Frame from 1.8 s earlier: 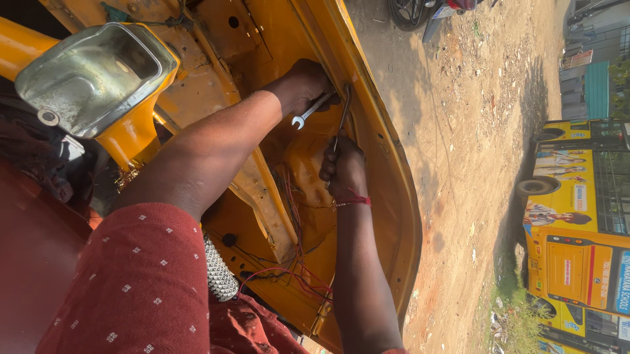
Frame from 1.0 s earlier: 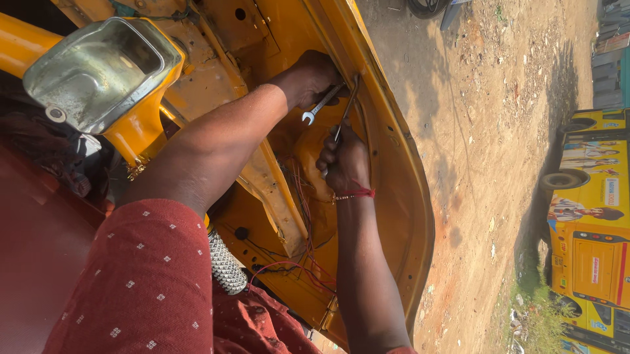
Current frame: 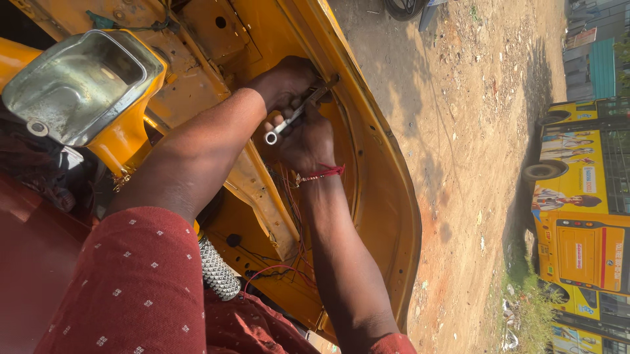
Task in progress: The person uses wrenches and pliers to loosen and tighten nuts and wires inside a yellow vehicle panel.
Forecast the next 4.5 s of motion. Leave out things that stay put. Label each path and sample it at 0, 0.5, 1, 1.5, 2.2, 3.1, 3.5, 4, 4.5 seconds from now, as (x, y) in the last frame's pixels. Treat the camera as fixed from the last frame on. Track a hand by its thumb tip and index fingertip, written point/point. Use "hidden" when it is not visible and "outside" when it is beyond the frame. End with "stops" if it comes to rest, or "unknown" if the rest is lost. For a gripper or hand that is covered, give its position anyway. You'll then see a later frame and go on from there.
small silver open-end wrench: (306, 96) (307, 106) (301, 103) (304, 99) (302, 101) (292, 110) (317, 124) (324, 124) (324, 127)
long silver ring wrench: (298, 112) (312, 126) (343, 112) (296, 117) (340, 105) (326, 95) (324, 96) (325, 101) (323, 110)
left hand: (330, 76)/(332, 80) (325, 78)/(330, 78) (332, 79)/(332, 81) (322, 73)/(325, 80) (327, 72)/(331, 77) (317, 74)/(324, 82) (324, 83)/(316, 91) (327, 77)/(331, 80) (330, 76)/(328, 83)
right hand: (312, 102)/(296, 108) (321, 114)/(309, 123) (352, 132)/(341, 149) (309, 108)/(292, 111) (350, 112)/(338, 124) (335, 108)/(350, 83) (334, 114)/(343, 83) (326, 111)/(342, 81) (330, 120)/(343, 78)

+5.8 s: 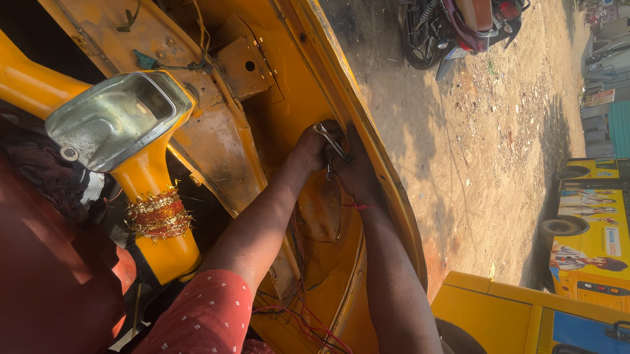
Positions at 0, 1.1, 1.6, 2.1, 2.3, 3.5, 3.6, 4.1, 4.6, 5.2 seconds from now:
left hand: (337, 125)/(328, 129) (336, 122)/(330, 127) (337, 121)/(332, 128) (337, 122)/(333, 127) (337, 120)/(329, 126) (340, 121)/(333, 127) (340, 121)/(335, 125) (342, 118)/(337, 123) (339, 121)/(340, 124) (340, 119)/(335, 125)

